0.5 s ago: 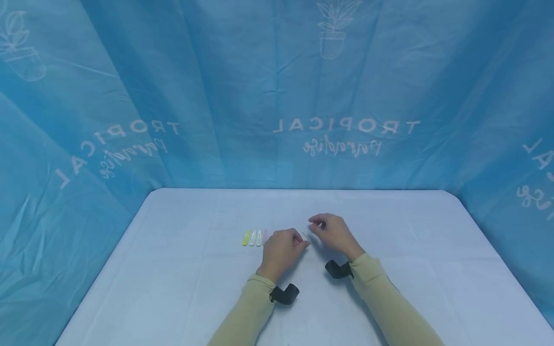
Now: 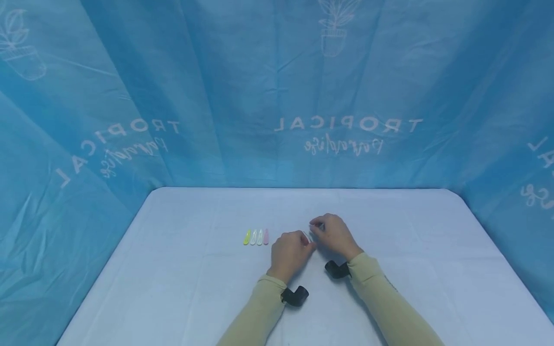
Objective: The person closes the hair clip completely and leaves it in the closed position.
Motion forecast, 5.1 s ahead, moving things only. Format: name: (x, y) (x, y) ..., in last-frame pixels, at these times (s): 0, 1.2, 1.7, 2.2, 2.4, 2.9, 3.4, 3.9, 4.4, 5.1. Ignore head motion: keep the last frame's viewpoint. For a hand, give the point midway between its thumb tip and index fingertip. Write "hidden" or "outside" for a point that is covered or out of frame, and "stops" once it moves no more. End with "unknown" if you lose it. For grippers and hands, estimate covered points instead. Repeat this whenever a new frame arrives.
pale cream snap hair clip: (312, 237) (311, 236) (310, 233) (308, 230) (307, 229) (305, 227) stops
left hand: (312, 246) (310, 245) (309, 239) (304, 234) (303, 233) (300, 231) (297, 229) stops

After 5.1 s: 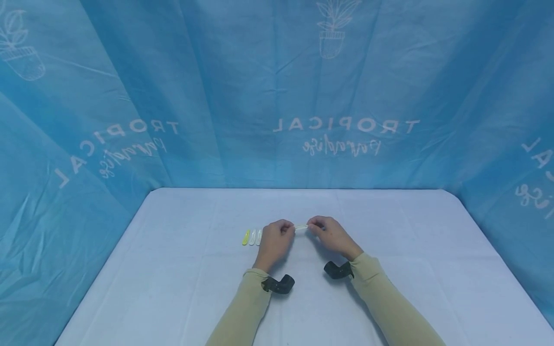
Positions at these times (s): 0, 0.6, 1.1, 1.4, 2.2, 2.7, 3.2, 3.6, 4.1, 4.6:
right hand: (310, 226) (309, 226) (309, 226) (310, 225) (312, 223) (312, 221) (312, 221) (311, 223) (306, 224) (297, 225)

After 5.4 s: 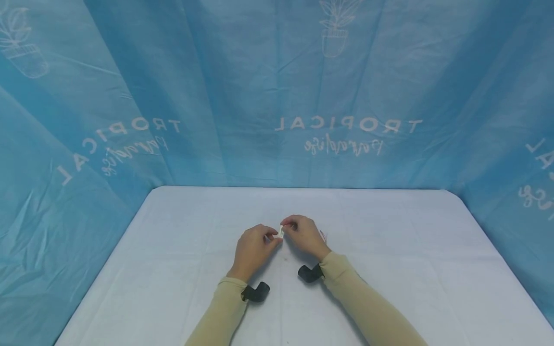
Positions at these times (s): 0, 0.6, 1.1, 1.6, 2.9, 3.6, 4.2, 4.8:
left hand: (280, 237) (274, 241) (272, 243) (272, 243) (278, 241) (296, 242) (316, 246) (326, 245)
right hand: (285, 226) (278, 230) (277, 232) (276, 233) (294, 222) (314, 218) (325, 222) (326, 227)

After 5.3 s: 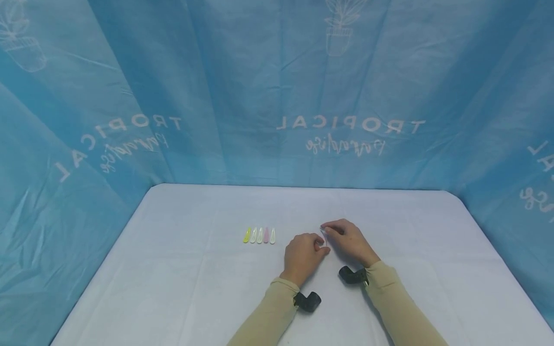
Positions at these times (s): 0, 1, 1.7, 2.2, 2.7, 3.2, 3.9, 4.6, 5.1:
pink snap hair clip: (325, 238) (325, 238) (324, 238) (324, 238) (323, 235) (322, 232) (322, 230) (319, 228) (317, 229)
left hand: (327, 246) (327, 245) (328, 245) (327, 244) (323, 241) (322, 238) (319, 235) (314, 231) (311, 229)

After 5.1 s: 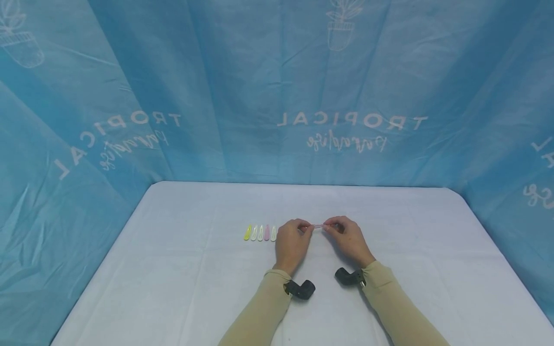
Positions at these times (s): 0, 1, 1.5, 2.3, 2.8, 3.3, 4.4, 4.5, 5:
left hand: (312, 227) (312, 226) (312, 227) (313, 228) (312, 228) (312, 228) (319, 232) stops

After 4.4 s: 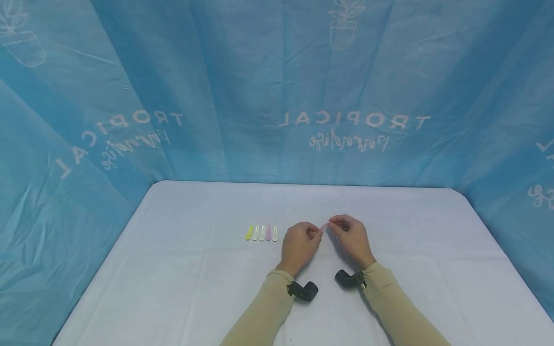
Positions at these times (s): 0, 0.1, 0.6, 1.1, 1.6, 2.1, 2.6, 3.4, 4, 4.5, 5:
pink snap hair clip: (324, 227) (324, 228) (325, 229) (319, 232) (308, 232) (298, 231) (290, 232) (283, 233) stops
left hand: (321, 232) (321, 233) (324, 236) (319, 238) (308, 238) (298, 238) (290, 239) (283, 242) stops
right hand: (331, 223) (331, 223) (330, 222) (323, 223) (312, 224) (301, 224) (293, 225) (286, 227) stops

